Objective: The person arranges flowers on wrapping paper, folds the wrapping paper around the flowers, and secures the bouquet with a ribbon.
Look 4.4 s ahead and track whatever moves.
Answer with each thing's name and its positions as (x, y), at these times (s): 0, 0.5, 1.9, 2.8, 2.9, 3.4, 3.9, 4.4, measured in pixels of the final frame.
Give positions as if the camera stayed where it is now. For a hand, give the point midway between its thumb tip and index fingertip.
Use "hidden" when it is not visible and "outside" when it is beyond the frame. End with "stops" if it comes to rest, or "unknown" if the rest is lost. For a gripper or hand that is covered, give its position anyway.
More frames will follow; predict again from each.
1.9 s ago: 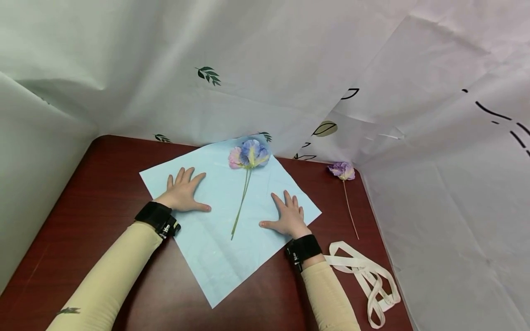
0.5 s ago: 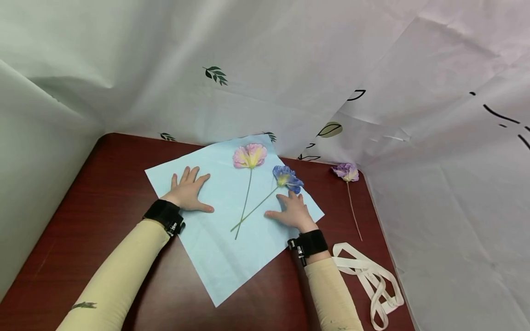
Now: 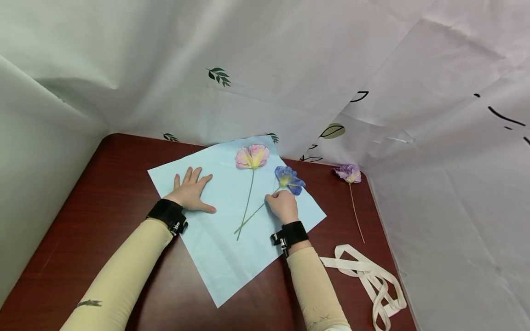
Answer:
blue artificial flower: (287, 182) (266, 152) (267, 157) stops
purple artificial flower: (349, 176) (349, 176) (349, 176) (349, 176) (349, 175) (349, 175) (350, 176) (347, 160)
right hand: (272, 202) (257, 183) (273, 187) (357, 206) (357, 206) (357, 206) (359, 207) (339, 190)

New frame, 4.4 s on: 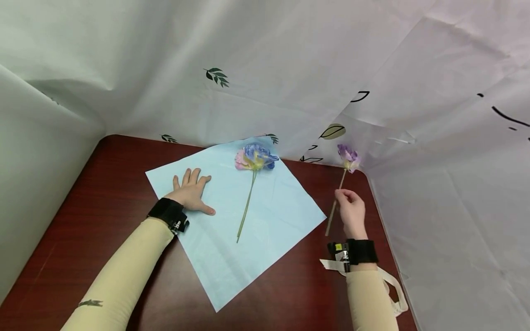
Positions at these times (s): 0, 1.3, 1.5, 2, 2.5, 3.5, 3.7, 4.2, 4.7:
purple artificial flower: (348, 161) (257, 152) (257, 153) (253, 153) (235, 154) (218, 159) (218, 159) (245, 144) (252, 155)
right hand: (339, 192) (244, 183) (244, 186) (244, 188) (244, 188) (229, 197) (231, 196) (243, 185) (252, 191)

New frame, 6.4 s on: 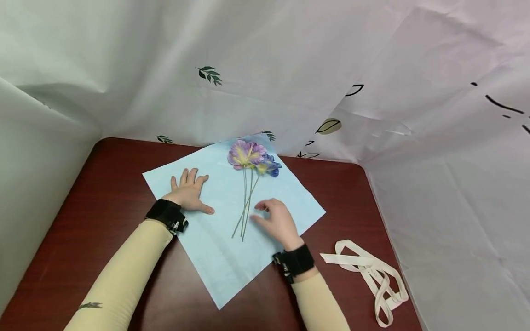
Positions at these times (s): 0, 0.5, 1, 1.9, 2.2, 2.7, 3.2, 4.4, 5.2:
blue and pink wrapping paper: (234, 211) (234, 211) (235, 213) (237, 201) (237, 195) (239, 193) stops
left hand: (210, 194) (209, 193) (201, 228) (195, 232) (193, 227) (189, 216) (195, 212) (244, 239) (239, 239)
right hand: (253, 215) (268, 257) (269, 259) (277, 251) (276, 248) (285, 250) (286, 242) (286, 233) unknown

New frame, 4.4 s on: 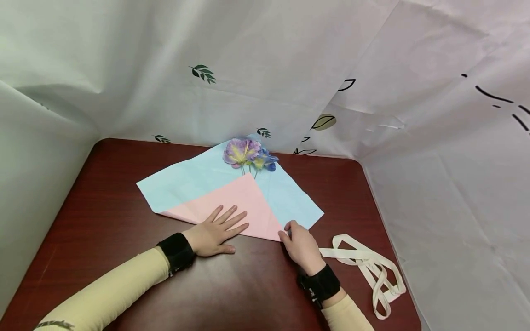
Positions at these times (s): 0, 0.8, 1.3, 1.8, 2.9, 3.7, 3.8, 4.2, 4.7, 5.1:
blue and pink wrapping paper: (234, 192) (235, 193) (234, 192) (232, 194) (232, 194) (232, 195) (232, 194) (239, 193) (250, 195) (259, 195)
left hand: (242, 240) (237, 241) (205, 227) (195, 228) (197, 229) (194, 229) (195, 226) (200, 221) (214, 222) (241, 235)

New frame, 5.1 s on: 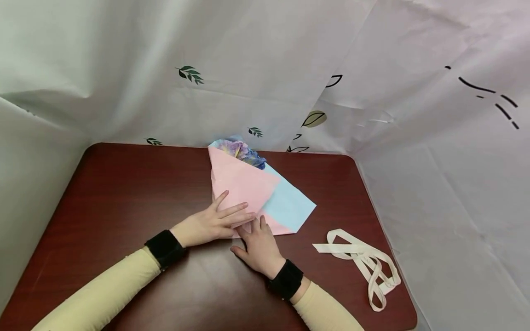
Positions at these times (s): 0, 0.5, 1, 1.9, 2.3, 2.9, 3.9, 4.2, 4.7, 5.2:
left hand: (234, 234) (225, 215) (227, 225) (228, 222) (228, 225) (231, 197) (214, 185) (210, 184) (221, 193) (210, 185)
right hand: (232, 239) (233, 237) (236, 236) (256, 228) stops

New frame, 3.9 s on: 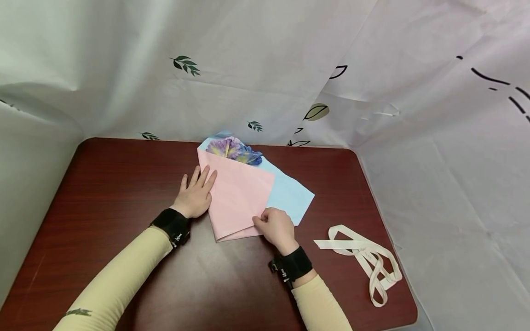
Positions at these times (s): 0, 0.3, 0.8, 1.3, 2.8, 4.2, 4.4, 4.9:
left hand: (213, 182) (209, 181) (220, 190) (208, 181) (241, 228) (244, 223) stops
right hand: (259, 224) (258, 224) (258, 226) (259, 226) (261, 223) (262, 217) (265, 207) (232, 234)

